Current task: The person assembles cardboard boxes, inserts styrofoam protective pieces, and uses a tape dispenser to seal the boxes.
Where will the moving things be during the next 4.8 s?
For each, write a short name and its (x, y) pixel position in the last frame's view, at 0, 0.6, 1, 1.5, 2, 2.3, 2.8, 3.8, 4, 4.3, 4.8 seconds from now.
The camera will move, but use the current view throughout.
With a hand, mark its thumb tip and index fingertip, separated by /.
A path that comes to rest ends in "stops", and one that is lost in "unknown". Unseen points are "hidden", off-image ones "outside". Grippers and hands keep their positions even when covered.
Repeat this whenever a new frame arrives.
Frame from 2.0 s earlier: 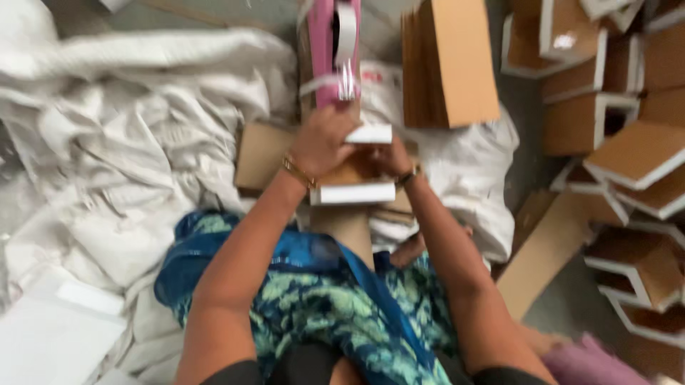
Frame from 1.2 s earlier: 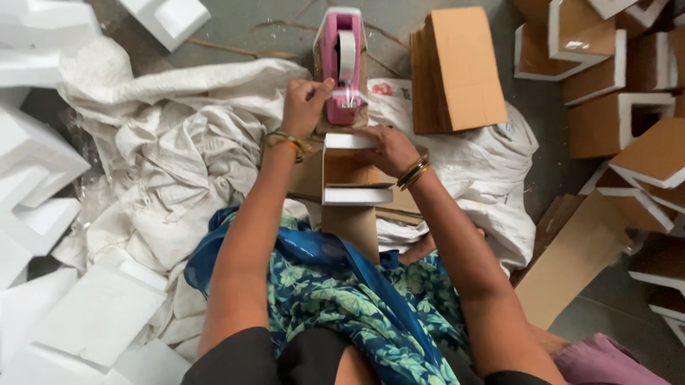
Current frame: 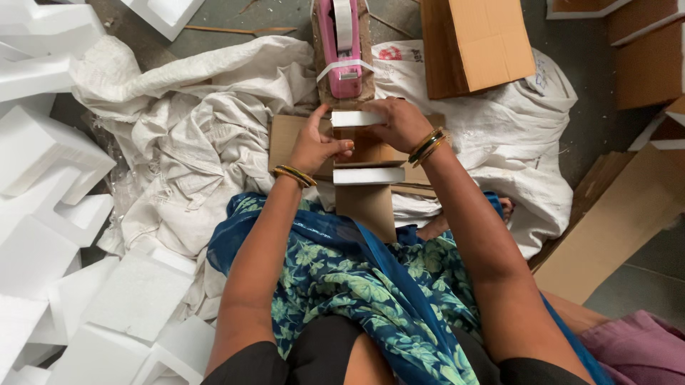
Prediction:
U-shaped styrofoam piece wrapped in cardboard: (366, 150) (366, 155) (365, 157) (369, 152) (367, 146) (351, 151) (416, 139) (378, 159) (371, 160) (366, 155) (370, 151)
left hand: (348, 144)/(327, 105) (350, 89)/(342, 100) (345, 120)/(341, 117) (351, 138)/(355, 122) (348, 134)/(338, 127) (354, 144)/(343, 135) (340, 160)/(315, 85) (353, 131)/(350, 112) (351, 155)/(340, 106) (362, 142)/(356, 117) (361, 119)/(339, 88)
right hand: (372, 129)/(363, 106) (370, 136)/(360, 109) (372, 137)/(363, 117) (374, 133)/(366, 112) (388, 140)/(392, 106) (357, 133)/(326, 102) (423, 138)/(424, 123) (389, 128)/(382, 111) (386, 140)/(378, 120) (374, 143)/(380, 98) (377, 141)/(381, 95)

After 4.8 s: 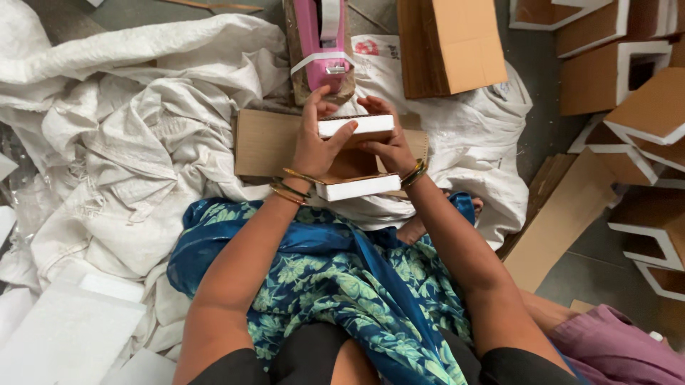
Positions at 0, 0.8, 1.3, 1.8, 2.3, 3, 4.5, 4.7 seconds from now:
left hand: (353, 125)/(327, 89) (349, 145)/(340, 124) (340, 146)/(330, 129) (355, 138)/(338, 104) (344, 142)/(336, 115) (331, 136)/(333, 115) (337, 162)/(325, 119) (333, 146)/(328, 113)
right hand: (361, 147)/(368, 99) (367, 142)/(362, 128) (370, 145)/(366, 118) (369, 141)/(368, 115) (369, 142)/(370, 107) (363, 140)/(368, 112) (361, 141)/(359, 114) (361, 140)/(360, 113)

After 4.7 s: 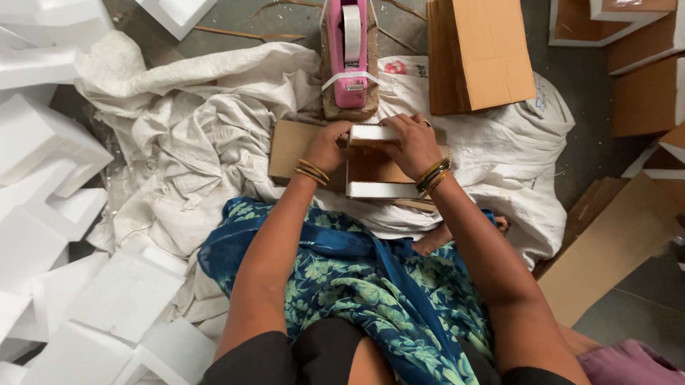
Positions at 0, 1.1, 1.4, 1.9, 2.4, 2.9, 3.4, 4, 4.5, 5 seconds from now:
U-shaped styrofoam piece wrapped in cardboard: (380, 163) (381, 163) (381, 163) (386, 159) (389, 155) (387, 158) (389, 170) (382, 174) (381, 174) (385, 180)
left hand: (361, 154)/(357, 124) (340, 137)/(344, 129) (347, 51)/(333, 73) (369, 142)/(366, 133) (371, 154)/(341, 111) (369, 152)/(337, 112) (358, 115)/(361, 118) (376, 116)/(360, 120) (371, 100)/(364, 113) (370, 128)/(357, 111)
right hand: (385, 148)/(384, 123) (380, 145)/(380, 123) (376, 143)/(380, 122) (380, 140)/(384, 117) (384, 134)/(387, 110) (391, 141)/(385, 118) (397, 155)/(389, 131) (395, 155)/(389, 133) (388, 153)/(384, 132) (389, 158)/(384, 141)

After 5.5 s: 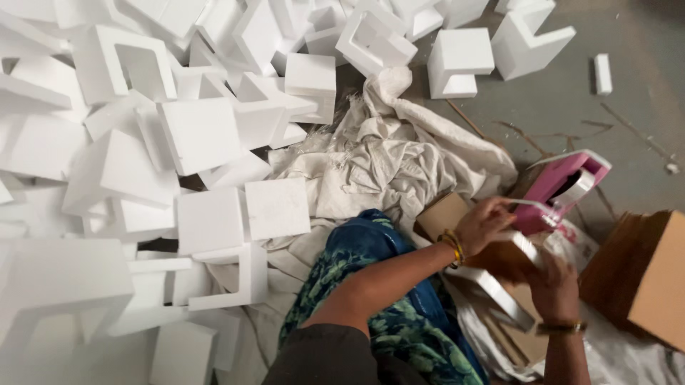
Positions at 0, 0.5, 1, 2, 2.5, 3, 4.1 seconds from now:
U-shaped styrofoam piece wrapped in cardboard: (501, 276) (500, 275) (505, 279) (516, 263) (518, 267) (512, 279) (512, 279)
left hand: (507, 217)/(511, 208) (495, 261)/(507, 253) (509, 277)/(529, 242) (531, 244)/(538, 238) (542, 265)/(539, 242) (533, 275)/(536, 254) (520, 261)/(541, 248)
right hand: (528, 272)/(538, 250) (519, 266)/(527, 245) (514, 261)/(524, 239) (540, 276)/(541, 280) (525, 277)/(523, 279) (580, 280)/(561, 279) (530, 278)/(535, 260)

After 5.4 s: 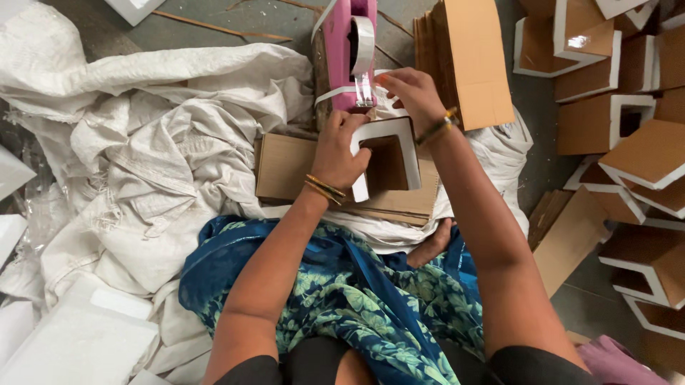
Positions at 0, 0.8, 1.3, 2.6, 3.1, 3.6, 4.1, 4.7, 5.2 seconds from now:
left hand: (363, 148)/(364, 119) (371, 142)/(364, 124) (380, 140)/(363, 126) (381, 142)/(364, 128) (385, 142)/(366, 130) (378, 147)/(367, 128) stops
right hand: (381, 78)/(378, 78) (382, 152)/(383, 153) (413, 160)/(403, 153) (366, 166)/(382, 145) (371, 169)/(369, 168) (366, 181)/(371, 164) (359, 169)/(360, 162) (361, 168)/(366, 159) (355, 165)/(357, 158)

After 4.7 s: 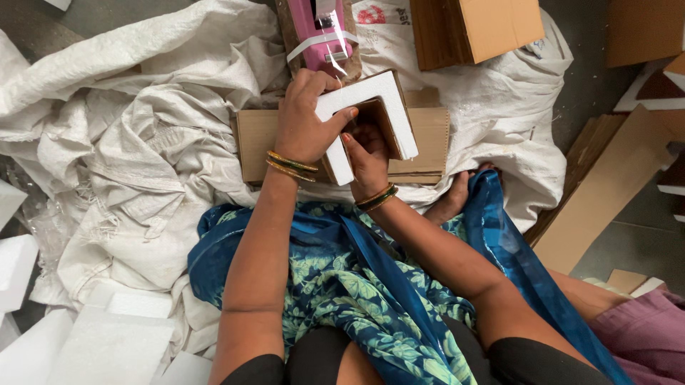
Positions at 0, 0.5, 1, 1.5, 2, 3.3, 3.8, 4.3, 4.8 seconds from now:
U-shaped styrofoam piece wrapped in cardboard: (365, 122) (366, 121) (364, 118) (359, 138) (355, 137) (380, 139) (410, 120) hidden hidden
left hand: (352, 113)/(335, 92) (350, 112)/(334, 92) (345, 109)/(331, 92) (340, 120)/(332, 102) (336, 115)/(318, 96) (336, 105)/(356, 95) (246, 54)/(287, 61) (263, 88)/(292, 92) (270, 77)/(298, 84)
right hand: (346, 134)/(351, 122) (345, 129)/(346, 120) (333, 128)/(331, 117) (376, 94)/(378, 84) (341, 76)/(340, 79) (329, 145)/(336, 148) (441, 153)/(452, 121) unknown

